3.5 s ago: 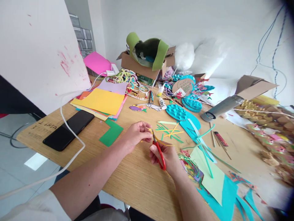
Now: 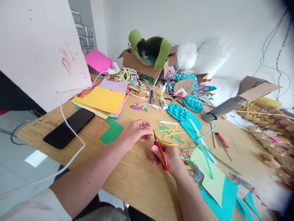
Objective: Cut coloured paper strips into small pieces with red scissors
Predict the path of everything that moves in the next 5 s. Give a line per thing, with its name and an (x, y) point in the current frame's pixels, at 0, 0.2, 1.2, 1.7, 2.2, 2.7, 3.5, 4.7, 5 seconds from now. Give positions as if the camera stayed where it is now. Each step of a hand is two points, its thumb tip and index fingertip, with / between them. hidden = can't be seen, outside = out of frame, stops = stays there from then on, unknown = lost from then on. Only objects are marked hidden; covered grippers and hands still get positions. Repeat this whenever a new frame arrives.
red scissors: (161, 151) (161, 151) (161, 151) (161, 151) (161, 152) (161, 151) (161, 152) (164, 149) (168, 148)
yellow paper strip: (165, 142) (165, 142) (166, 142) (166, 142) (166, 141) (166, 141) (167, 142) (174, 141) (179, 141)
left hand: (153, 133)/(151, 127) (154, 135)/(152, 127) (153, 135)/(152, 127) (154, 135)/(152, 127) (154, 136)/(152, 128) (153, 136)/(152, 128) (154, 135)/(152, 127) (147, 134)/(147, 128) (141, 134)/(144, 129)
right hand: (148, 148)/(153, 154) (148, 147)/(153, 154) (148, 148)/(153, 154) (148, 148)/(153, 154) (150, 147)/(152, 153) (148, 148)/(153, 154) (149, 147)/(154, 154) (153, 143)/(159, 151) (157, 140)/(161, 148)

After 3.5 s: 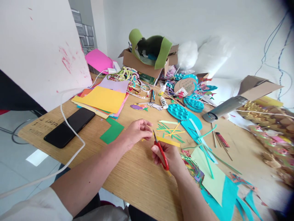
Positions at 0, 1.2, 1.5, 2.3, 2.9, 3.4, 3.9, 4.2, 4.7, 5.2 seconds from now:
red scissors: (161, 151) (164, 149) (169, 148) (154, 158) (157, 154) (159, 152) (159, 152) (160, 151) (159, 152) (161, 150)
yellow paper strip: (167, 141) (174, 140) (179, 140) (162, 148) (150, 119) (144, 120) (145, 121) (146, 124) (141, 120) (146, 125)
left hand: (154, 135)/(153, 127) (148, 133)/(147, 127) (141, 133)/(144, 129) (154, 143)/(155, 144) (150, 126)/(147, 124) (151, 127)/(147, 127) (150, 127)/(149, 127) (153, 130)/(152, 128) (148, 126)/(147, 124) (154, 131)/(153, 130)
right hand: (149, 147)/(154, 153) (153, 142)/(159, 151) (157, 140)/(161, 148) (145, 152)/(153, 158) (146, 149)/(156, 155) (147, 145)/(155, 154) (147, 145)/(153, 154) (149, 144)/(154, 152) (148, 144)/(152, 153) (149, 144)/(155, 151)

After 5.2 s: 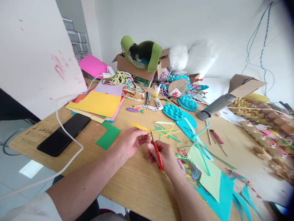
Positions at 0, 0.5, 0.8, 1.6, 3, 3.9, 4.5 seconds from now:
yellow paper strip: (141, 127) (141, 128) (141, 129) (141, 130) (141, 130) (143, 128) (146, 126)

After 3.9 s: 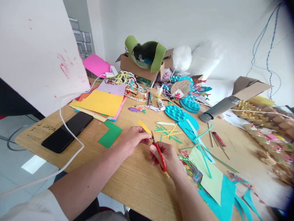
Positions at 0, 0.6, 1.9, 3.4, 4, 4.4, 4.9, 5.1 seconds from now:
yellow paper strip: (145, 128) (149, 126) (150, 126) (154, 127) (158, 131) (158, 131) stops

